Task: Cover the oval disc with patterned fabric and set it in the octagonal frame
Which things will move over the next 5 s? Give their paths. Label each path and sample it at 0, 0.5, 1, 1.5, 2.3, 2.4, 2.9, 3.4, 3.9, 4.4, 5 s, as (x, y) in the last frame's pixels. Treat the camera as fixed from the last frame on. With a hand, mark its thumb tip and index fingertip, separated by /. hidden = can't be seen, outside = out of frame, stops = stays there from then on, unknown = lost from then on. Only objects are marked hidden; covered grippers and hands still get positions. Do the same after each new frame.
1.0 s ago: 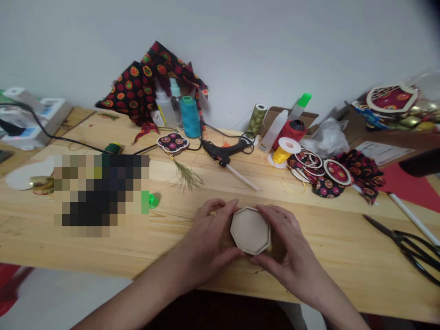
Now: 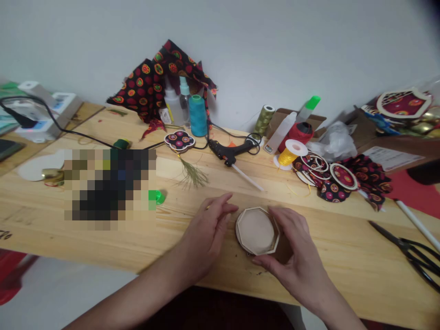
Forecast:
left hand: (226, 215)/(232, 196) (229, 221)/(237, 198) (247, 248)/(244, 203) (246, 248)/(244, 206) (246, 246)/(246, 203) (246, 245)/(246, 202) (246, 245)/(247, 204) (245, 245)/(246, 204) (244, 245)/(244, 204) (246, 243)/(249, 205) (248, 245)/(250, 206)

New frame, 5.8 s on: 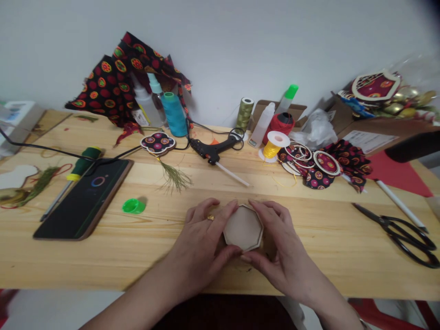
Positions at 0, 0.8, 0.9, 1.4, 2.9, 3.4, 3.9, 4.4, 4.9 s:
left hand: (234, 242)/(235, 203) (235, 242)/(235, 203) (234, 243)/(234, 204) (234, 240)/(235, 203) (238, 244)/(238, 205) (235, 247)/(236, 202) (235, 245)/(233, 202) (233, 240)/(231, 198) (237, 251)/(236, 201)
right hand: (245, 251)/(251, 204) (252, 255)/(260, 202) (265, 252)/(271, 205) (266, 265)/(267, 218) (262, 263)/(263, 219) (263, 256)/(267, 215) (259, 242)/(261, 209) (258, 246)/(264, 207) (257, 248)/(261, 209)

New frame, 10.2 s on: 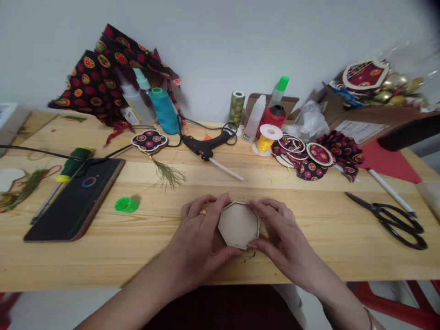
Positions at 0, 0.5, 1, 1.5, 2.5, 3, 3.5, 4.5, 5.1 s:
left hand: (236, 245)/(230, 196) (232, 238)/(234, 195) (234, 238)/(235, 195) (234, 239)/(236, 195) (234, 240)/(235, 196) (233, 238)/(233, 197) (231, 236)/(233, 199) (227, 242)/(223, 205) (227, 242)/(223, 206)
right hand: (253, 237)/(250, 204) (253, 237)/(250, 204) (253, 237)/(250, 205) (253, 236)/(249, 204) (253, 237)/(250, 204) (253, 237)/(249, 204) (261, 229)/(253, 202) (245, 241)/(250, 198) (246, 238)/(253, 196)

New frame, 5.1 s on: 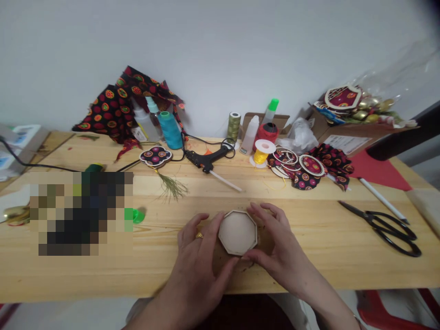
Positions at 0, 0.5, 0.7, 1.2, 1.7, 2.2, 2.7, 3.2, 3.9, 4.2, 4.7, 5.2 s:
left hand: (228, 251)/(223, 216) (227, 250)/(223, 216) (227, 251)/(221, 216) (226, 251)/(224, 217) (221, 249)/(223, 216) (221, 248)/(226, 216) (221, 249)/(225, 216) (226, 248)/(231, 212) (229, 248)/(233, 210) (229, 249)/(234, 210) (228, 250)/(233, 210) (228, 248)/(237, 210)
right hand: (246, 247)/(251, 206) (245, 248)/(248, 209) (245, 251)/(250, 208) (244, 251)/(247, 210) (244, 251)/(247, 210) (245, 249)/(247, 210) (245, 250)/(247, 210) (245, 249)/(246, 210) (245, 249)/(246, 209) (245, 249)/(246, 209) (246, 249)/(247, 209) (264, 232)/(260, 208)

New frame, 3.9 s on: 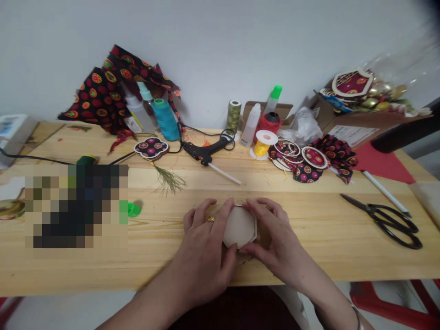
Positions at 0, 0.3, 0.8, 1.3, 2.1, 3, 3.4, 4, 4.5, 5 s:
left hand: (228, 242)/(232, 203) (228, 242)/(233, 203) (227, 243)/(232, 204) (227, 242)/(236, 203) (227, 243)/(233, 205) (235, 244)/(231, 201) (238, 243)/(234, 199) stops
right hand: (244, 242)/(246, 202) (244, 242)/(246, 202) (245, 242)/(247, 202) (264, 225)/(260, 201) (251, 239)/(250, 207) (252, 238)/(247, 206) (253, 236)/(248, 204) (246, 238)/(241, 209) stops

